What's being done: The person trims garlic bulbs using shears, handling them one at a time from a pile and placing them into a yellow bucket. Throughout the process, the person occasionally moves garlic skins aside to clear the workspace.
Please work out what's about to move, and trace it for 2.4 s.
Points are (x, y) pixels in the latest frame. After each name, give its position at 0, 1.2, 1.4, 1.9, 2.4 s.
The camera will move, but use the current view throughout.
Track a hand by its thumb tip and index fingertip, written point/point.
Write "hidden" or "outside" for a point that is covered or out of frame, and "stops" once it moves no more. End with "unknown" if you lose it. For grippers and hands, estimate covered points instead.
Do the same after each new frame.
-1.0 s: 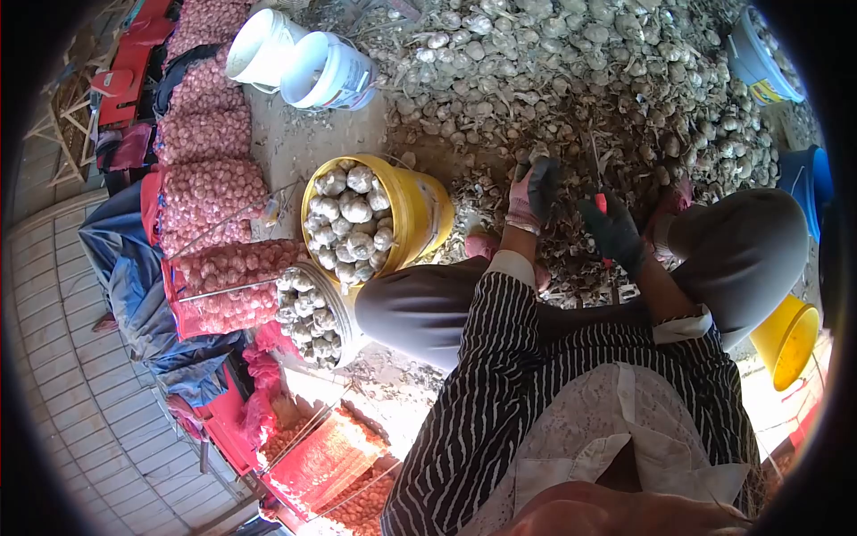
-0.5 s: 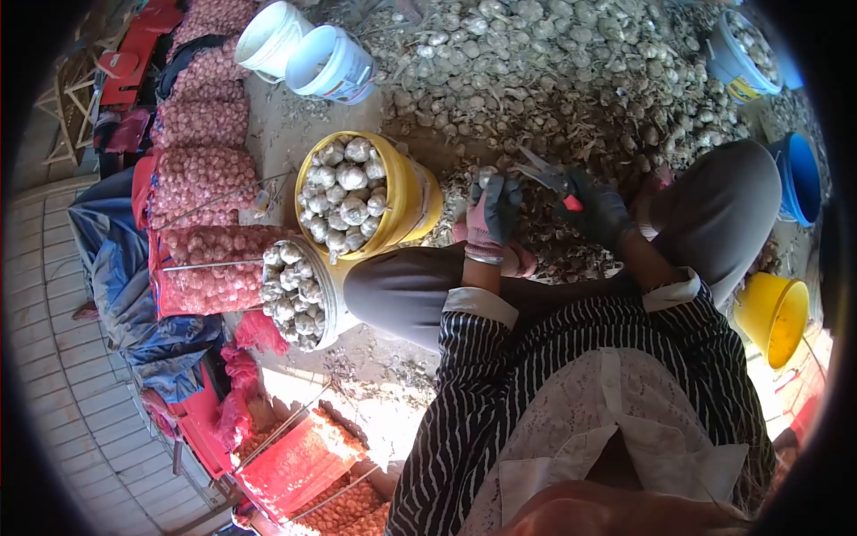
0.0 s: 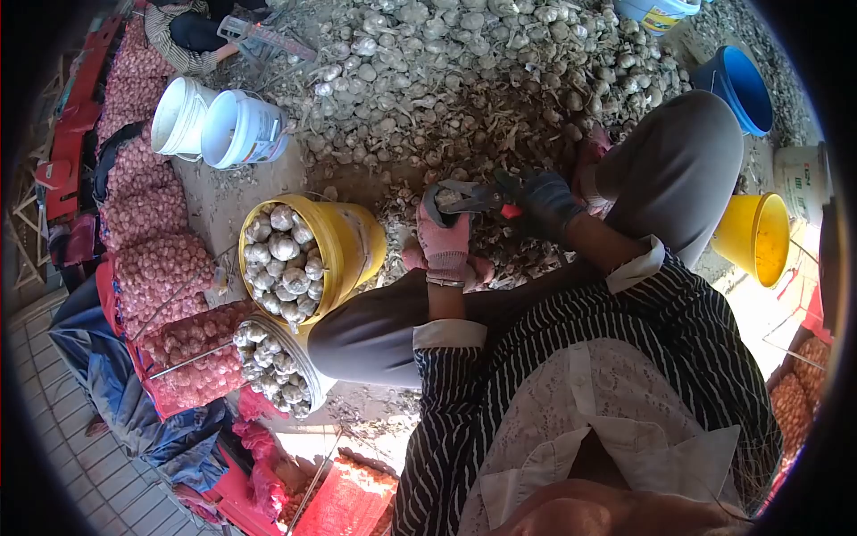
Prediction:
red-handled shears: (498, 205) (512, 201) (513, 189) (516, 177) (512, 175)
garlic bulb: hidden hidden hidden (428, 159) (443, 142)
left hand: (461, 209)/(432, 188) (431, 198)/(432, 186) (463, 216)/(456, 210) (439, 159)/(428, 158) (449, 144)/(430, 141)
right hand: (514, 215)/(503, 170) (503, 218)/(508, 205) (499, 215)/(502, 218) (501, 181)/(502, 194) (509, 185)/(520, 182)

